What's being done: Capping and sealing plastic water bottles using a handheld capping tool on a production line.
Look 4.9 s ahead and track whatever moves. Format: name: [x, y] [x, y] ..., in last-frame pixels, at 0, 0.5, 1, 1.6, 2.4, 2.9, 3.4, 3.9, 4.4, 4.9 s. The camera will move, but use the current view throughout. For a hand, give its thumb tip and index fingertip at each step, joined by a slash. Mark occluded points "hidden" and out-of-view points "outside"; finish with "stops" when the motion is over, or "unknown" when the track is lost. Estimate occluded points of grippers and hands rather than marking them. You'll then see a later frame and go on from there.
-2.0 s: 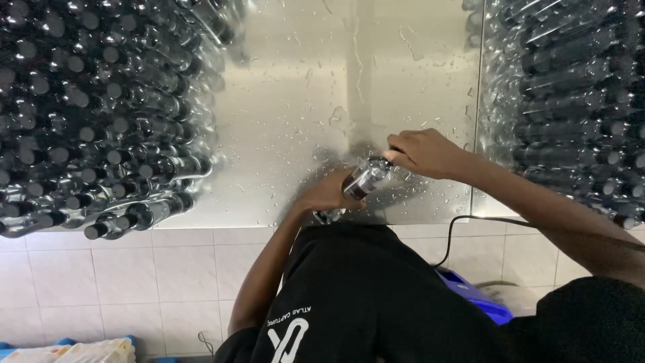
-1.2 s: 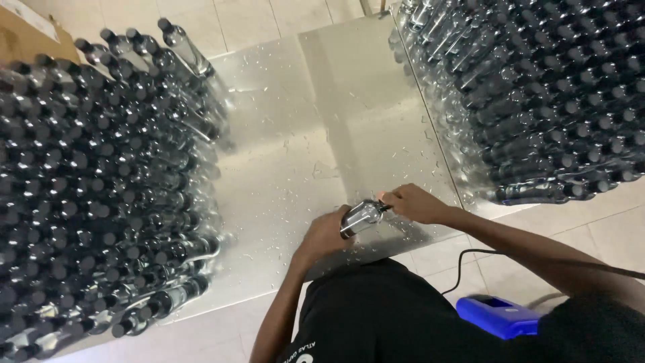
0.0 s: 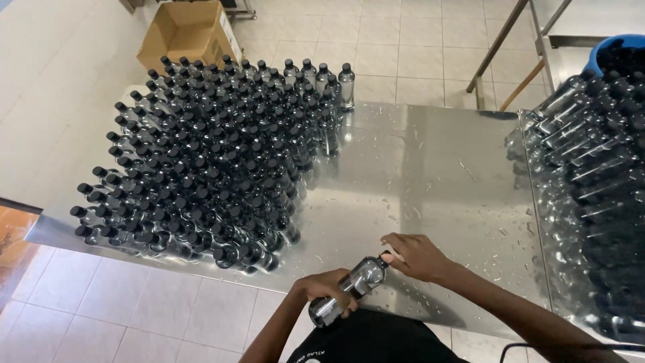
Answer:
clear water bottle with black cap: [349, 288] [359, 283] [398, 257] [538, 205] [576, 167] hidden hidden hidden hidden hidden
clear water bottle with black cap: hidden hidden hidden [327, 139] [327, 139] [327, 139] [325, 139] [348, 195] [383, 251] [377, 253]
left hand: [348, 311]/[365, 294] [354, 298]/[380, 290] [395, 258]/[412, 246] [467, 269]/[460, 237] [404, 289]/[397, 264] [365, 286]/[355, 262] [336, 280]/[326, 256] [359, 229]/[325, 195] [398, 255]/[391, 247] [392, 250]/[386, 247]
right hand: [384, 256]/[382, 244] [399, 242]/[407, 259] [433, 254]/[436, 271] [556, 188]/[560, 196] [591, 148]/[608, 142] [420, 174]/[432, 151] [320, 126]/[324, 116] [348, 180]/[356, 177] [402, 202]/[406, 202] [421, 233]/[421, 232]

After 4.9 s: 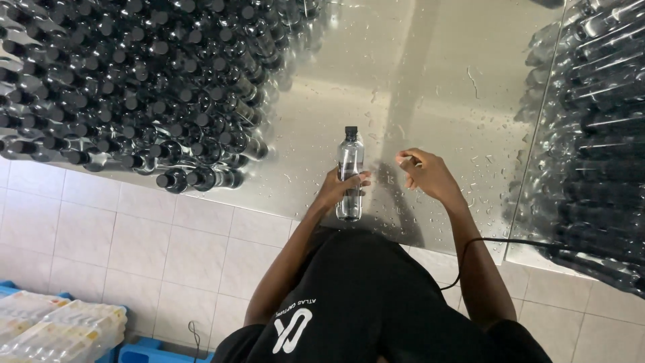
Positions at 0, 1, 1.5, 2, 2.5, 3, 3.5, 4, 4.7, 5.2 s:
clear water bottle with black cap: [350, 174] [349, 184] [343, 183] [338, 187] [341, 192] [341, 197] [343, 202] [355, 176] [449, 174] [591, 120]
left hand: [365, 176]/[360, 168] [356, 203]/[362, 183] [349, 206]/[342, 176] [345, 210]/[344, 182] [354, 211]/[356, 193] [345, 213]/[353, 209] [346, 209]/[366, 208] [357, 180]/[361, 171] [437, 197]/[443, 153] [419, 188]/[419, 161]
right hand: [400, 161]/[401, 157] [378, 154]/[365, 137] [366, 145]/[388, 169] [368, 182]/[369, 151] [375, 156]/[392, 167] [376, 170]/[386, 160] [377, 161]/[389, 166] [389, 158]/[396, 175] [466, 170]/[472, 159] [616, 104]/[628, 103]

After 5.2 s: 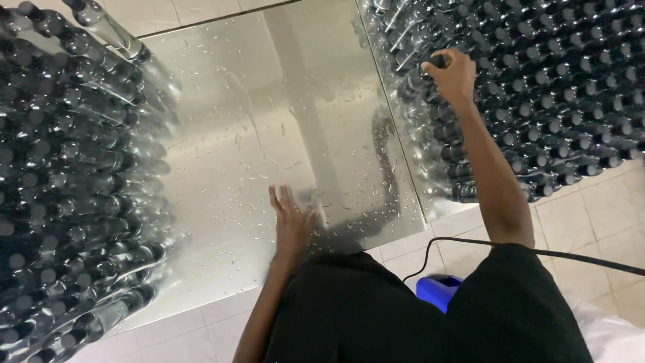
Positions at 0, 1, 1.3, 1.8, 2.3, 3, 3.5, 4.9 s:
clear water bottle with black cap: hidden hidden [104, 87] [173, 147] [240, 216] [236, 226] [234, 226] [232, 266]
left hand: [315, 209]/[303, 186] [221, 245]/[193, 234] [201, 256]/[170, 248] [204, 230]/[156, 213] [247, 220]/[238, 212] [239, 224]/[235, 218] [238, 227]/[234, 219] [238, 285]/[244, 260]
right hand: [423, 62]/[432, 56] [162, 79]/[163, 56] [73, 71]/[67, 55] [155, 137]/[159, 124] [204, 177]/[216, 176] [261, 211]/[265, 214] [258, 216]/[263, 213] [232, 230]/[248, 213]

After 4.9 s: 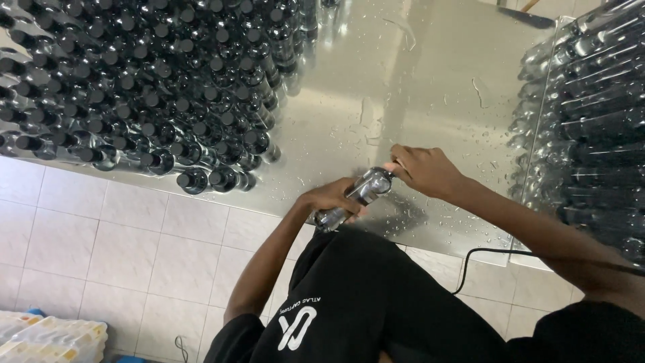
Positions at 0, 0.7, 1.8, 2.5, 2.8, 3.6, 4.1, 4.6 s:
clear water bottle with black cap: [355, 198] [363, 194] [544, 166] [594, 146] hidden hidden hidden hidden
clear water bottle with black cap: [261, 145] [261, 145] [261, 145] [261, 145] [261, 145] [262, 148] [351, 161] [366, 168]
left hand: [364, 214]/[373, 198] [378, 211]/[378, 198] [433, 196]/[438, 162] [415, 205]/[415, 185] [383, 197]/[380, 181] [297, 188]/[263, 175] [371, 178]/[355, 153] [383, 171]/[377, 170]
right hand: [387, 166]/[399, 160] [408, 157]/[417, 177] [559, 162]/[568, 161] [620, 135]/[639, 135] [610, 114]/outside [258, 163]/[249, 135] [343, 149]/[362, 120] [442, 174]/[444, 166]

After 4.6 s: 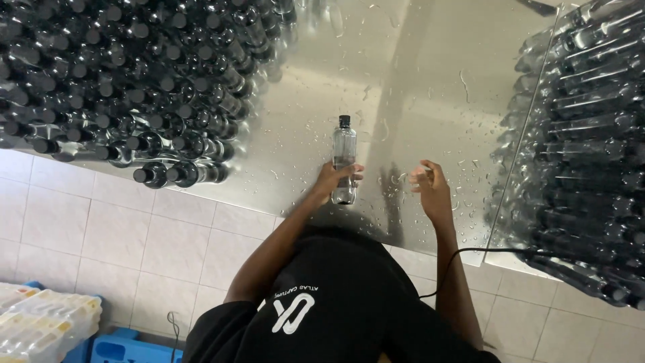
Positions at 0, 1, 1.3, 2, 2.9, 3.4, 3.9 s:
clear water bottle with black cap: [345, 161] [350, 169] [353, 185] [360, 202] [382, 174] [474, 186] [559, 178]
left hand: [359, 166]/[356, 163] [358, 194]/[354, 169] [356, 211]/[357, 187] [362, 230]/[362, 212] [381, 169]/[398, 169] [450, 203]/[479, 164] [393, 210]/[397, 178]
right hand: [417, 173]/[422, 164] [388, 168]/[392, 152] [384, 181]/[379, 162] [396, 181]/[409, 180] [409, 194]/[426, 206] [507, 189]/[513, 184] [592, 172]/[603, 178]

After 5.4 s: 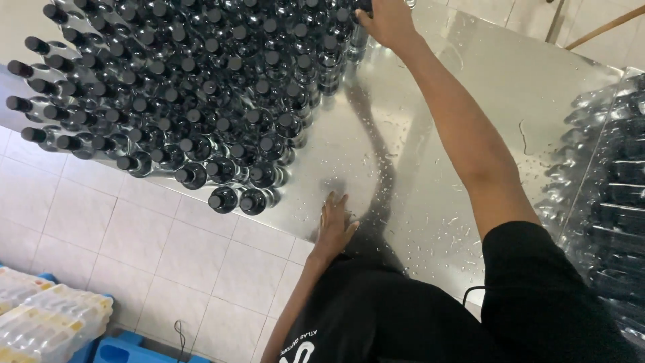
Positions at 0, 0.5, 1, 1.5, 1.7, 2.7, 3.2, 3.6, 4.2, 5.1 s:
clear water bottle with black cap: hidden [413, 147] [420, 206] [436, 211] [446, 222] [411, 238] [419, 246] [437, 275] [482, 245] [625, 266]
left hand: [356, 222]/[347, 196] [425, 192]/[392, 133] [443, 207]/[426, 199] [457, 218]/[443, 206] [460, 238]/[451, 218] [418, 260]/[421, 229] [439, 279]/[430, 236] [441, 295]/[450, 287] [490, 242]/[512, 249] [489, 267]/[504, 236]

